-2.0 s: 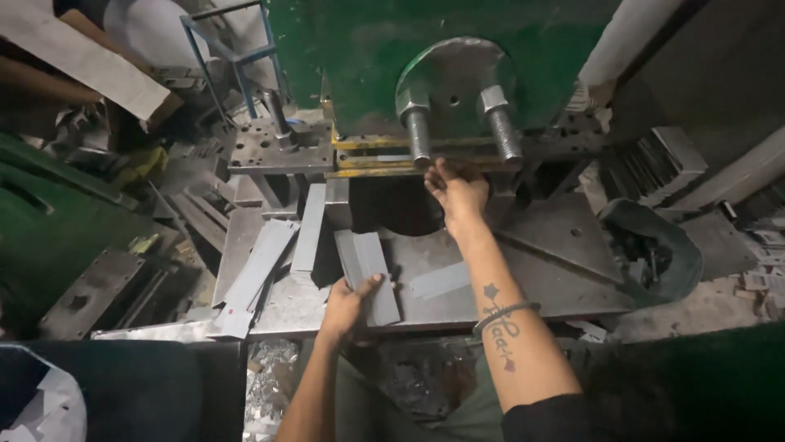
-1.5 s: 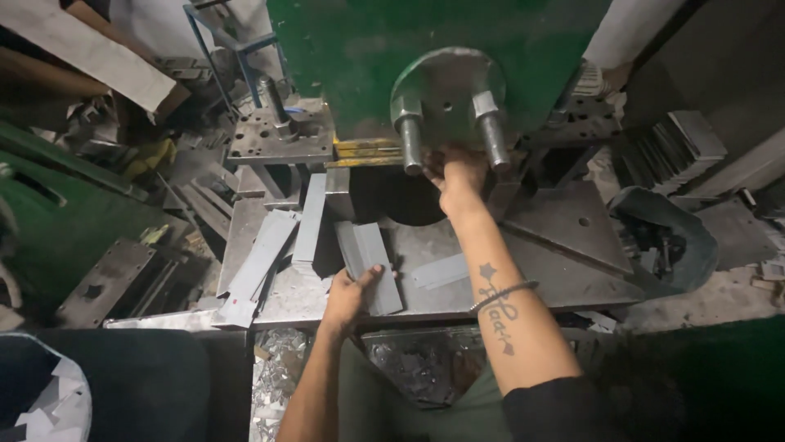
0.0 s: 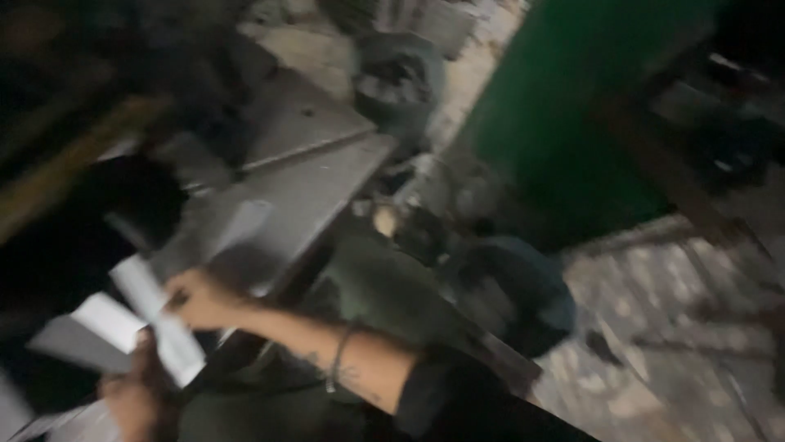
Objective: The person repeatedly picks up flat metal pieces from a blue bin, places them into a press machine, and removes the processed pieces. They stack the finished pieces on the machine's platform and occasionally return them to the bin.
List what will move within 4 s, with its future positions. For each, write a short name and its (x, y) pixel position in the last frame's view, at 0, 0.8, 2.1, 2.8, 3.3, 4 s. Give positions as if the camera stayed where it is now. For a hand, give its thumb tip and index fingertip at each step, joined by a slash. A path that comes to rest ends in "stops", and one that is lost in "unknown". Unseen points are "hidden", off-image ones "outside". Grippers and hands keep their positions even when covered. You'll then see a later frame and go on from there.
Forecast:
bunch of grey metal strips: (104, 329) (345, 260) (348, 257) stops
flat grey metal strip: (159, 319) (385, 142) (394, 141) (422, 210) (441, 256) (430, 261)
left hand: (153, 358)/(145, 336) (364, 256)/(366, 264) (369, 257)/(366, 260) (365, 256)/(361, 254) (369, 259)/(360, 262) (377, 271)/(367, 271)
right hand: (170, 314)/(163, 304) (409, 149)/(416, 148) (431, 153)/(426, 150) (423, 143)/(430, 142) (446, 265)/(447, 264) (384, 266)/(385, 261)

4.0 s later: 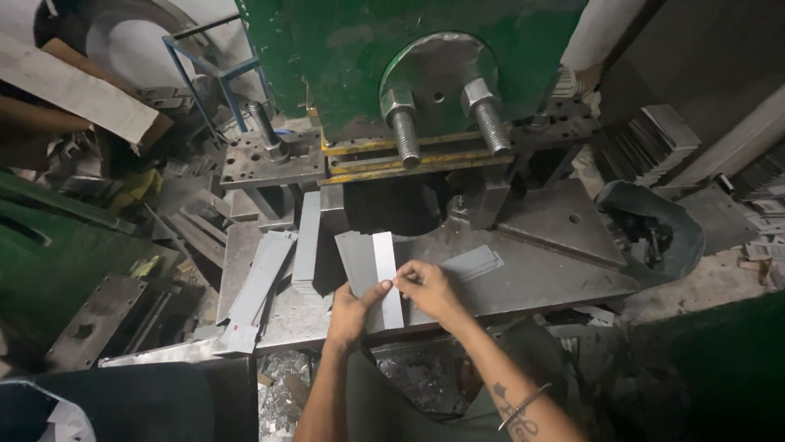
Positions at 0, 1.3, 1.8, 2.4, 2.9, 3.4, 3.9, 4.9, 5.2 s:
flat grey metal strip: (388, 280) (398, 159) (402, 157) (410, 159) (431, 209) (453, 260) (440, 275) stops
flat grey metal strip: hidden hidden hidden hidden (371, 286) (385, 280) (395, 286) (398, 163) (405, 160)
left hand: (391, 286)/(381, 287) (375, 275)/(376, 269) (375, 274)/(376, 269) (360, 269)/(372, 272) (365, 272)/(374, 274) (377, 274)/(376, 280) (387, 278)/(381, 283) (361, 271)/(377, 277) (357, 269)/(377, 278)
right hand: (397, 282)/(398, 277) (421, 169)/(426, 167) (428, 166)/(432, 162) (430, 157)/(436, 161) (432, 159)/(442, 158) (461, 266)/(462, 265) (391, 277)/(395, 276) (434, 175)/(435, 169) (434, 176)/(443, 168)

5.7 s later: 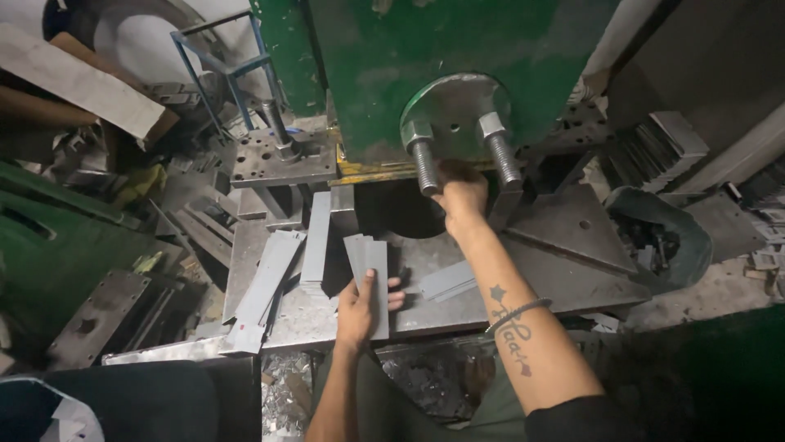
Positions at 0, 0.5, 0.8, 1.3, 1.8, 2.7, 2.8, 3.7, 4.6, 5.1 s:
flat grey metal strip: (429, 193) (445, 238) (461, 270) (457, 274) (457, 274) (457, 274) (457, 274) (457, 274) hidden hidden
flat grey metal strip: (378, 289) (380, 289) (390, 290) (420, 250) (407, 165) (416, 161) (417, 162) hidden (458, 271) (442, 275)
flat grey metal strip: hidden hidden hidden (384, 288) (382, 293) (383, 291) (384, 290) (384, 290) (387, 291) (423, 227)
left hand: (365, 270)/(380, 276) (378, 275)/(378, 276) (392, 279)/(380, 280) (378, 272)/(380, 279) (376, 274)/(380, 277) (377, 273)/(381, 277) (379, 272)/(382, 276) (377, 273)/(381, 276) (381, 273)/(382, 279) (367, 267)/(382, 275)
right hand: (430, 176)/(451, 162) (455, 244)/(453, 245) (459, 276)/(458, 281) (429, 249)/(429, 248) (432, 176)/(448, 171) (446, 181)/(461, 169) (444, 183)/(457, 171) (443, 164)/(456, 162) (450, 270)/(452, 276) (436, 226)/(439, 226)

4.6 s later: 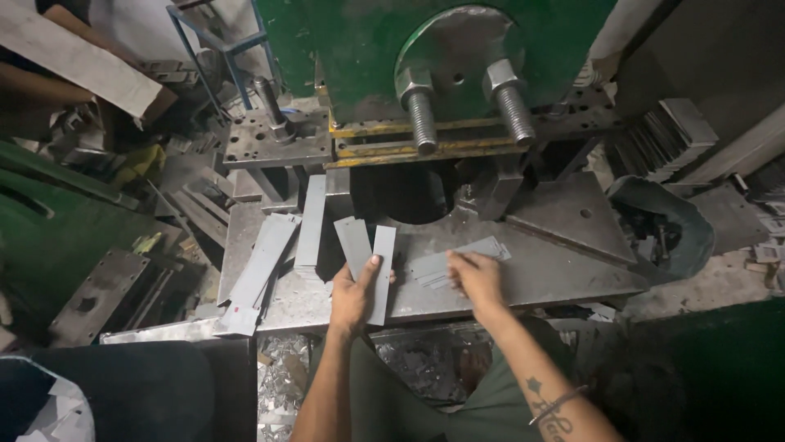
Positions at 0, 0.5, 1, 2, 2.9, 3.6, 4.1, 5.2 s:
flat grey metal strip: (455, 257) (438, 260) (438, 260) (438, 260) hidden hidden hidden hidden
flat grey metal strip: (380, 275) (419, 210) (409, 141) hidden (442, 259) stops
flat grey metal strip: hidden hidden hidden hidden (382, 276) (414, 143) stops
left hand: (376, 257)/(377, 263) (362, 250)/(378, 258) (363, 250)/(379, 258) (344, 248)/(377, 254) (385, 259)/(377, 259) (363, 251)/(377, 254) stops
right hand: (447, 255)/(449, 261) (434, 209)/(437, 210) (442, 157)/(458, 152) (447, 146)/(456, 143) (431, 261)/(435, 264) (446, 159)/(456, 150) (446, 161)/(461, 153) (443, 150)/(457, 151)

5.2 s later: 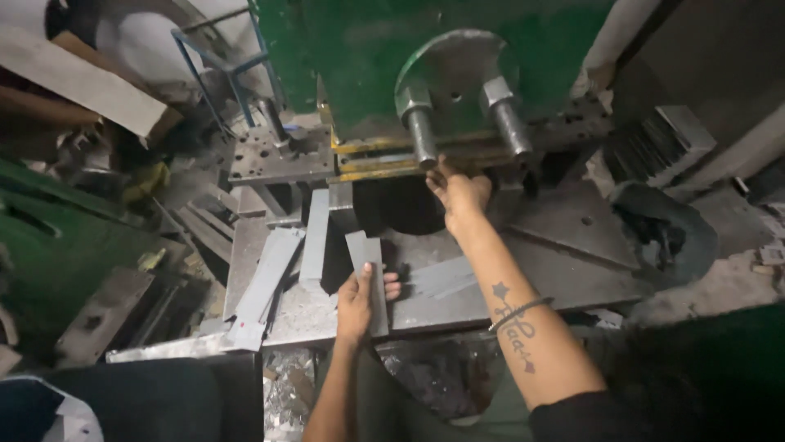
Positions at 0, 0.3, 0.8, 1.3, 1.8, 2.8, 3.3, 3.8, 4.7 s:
flat grey metal strip: (416, 157) (417, 157) (417, 160) (455, 268) (448, 270) (448, 270) (448, 270) (448, 270) hidden
flat grey metal strip: (375, 285) (375, 283) (372, 284) (377, 284) (379, 284) (413, 158) (419, 164) (426, 172) (444, 265)
flat grey metal strip: hidden hidden hidden hidden hidden hidden hidden (373, 289) (396, 268)
right hand: (444, 163)/(458, 164) (444, 162)/(457, 162) (448, 157)/(453, 156) (463, 275)/(464, 281) (384, 277)/(386, 276) (440, 167)/(452, 165) (452, 168)/(465, 159) (444, 176)/(449, 179) (401, 264)/(402, 268)

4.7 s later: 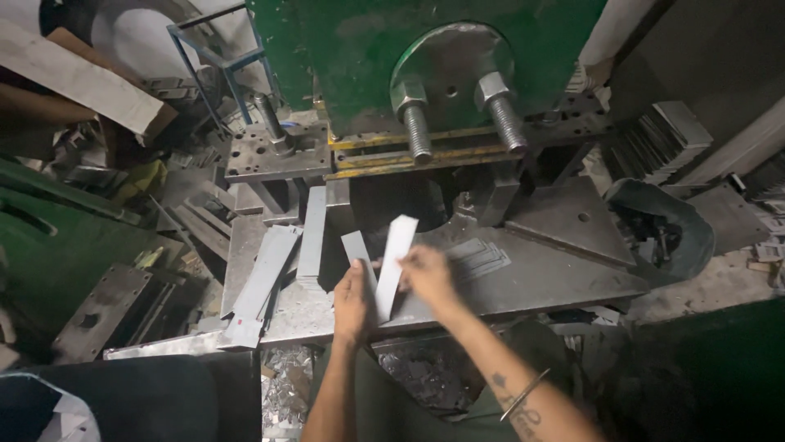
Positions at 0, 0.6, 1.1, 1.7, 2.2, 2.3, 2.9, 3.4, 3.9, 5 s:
flat grey metal strip: (394, 266) (407, 156) (414, 155) (414, 154) (421, 162) (422, 163) (437, 254) stops
flat grey metal strip: hidden (364, 275) (365, 275) (365, 275) (366, 277) (367, 275) (367, 275) (372, 280) (418, 164) (412, 155)
right hand: (399, 262)/(400, 266) (429, 169)/(433, 166) (437, 168)/(437, 164) (440, 172)/(435, 164) (436, 158)/(441, 156) (437, 172)/(439, 173) (425, 277)/(426, 279) (379, 275)/(381, 271) (435, 170)/(445, 166) (432, 165)/(441, 160)

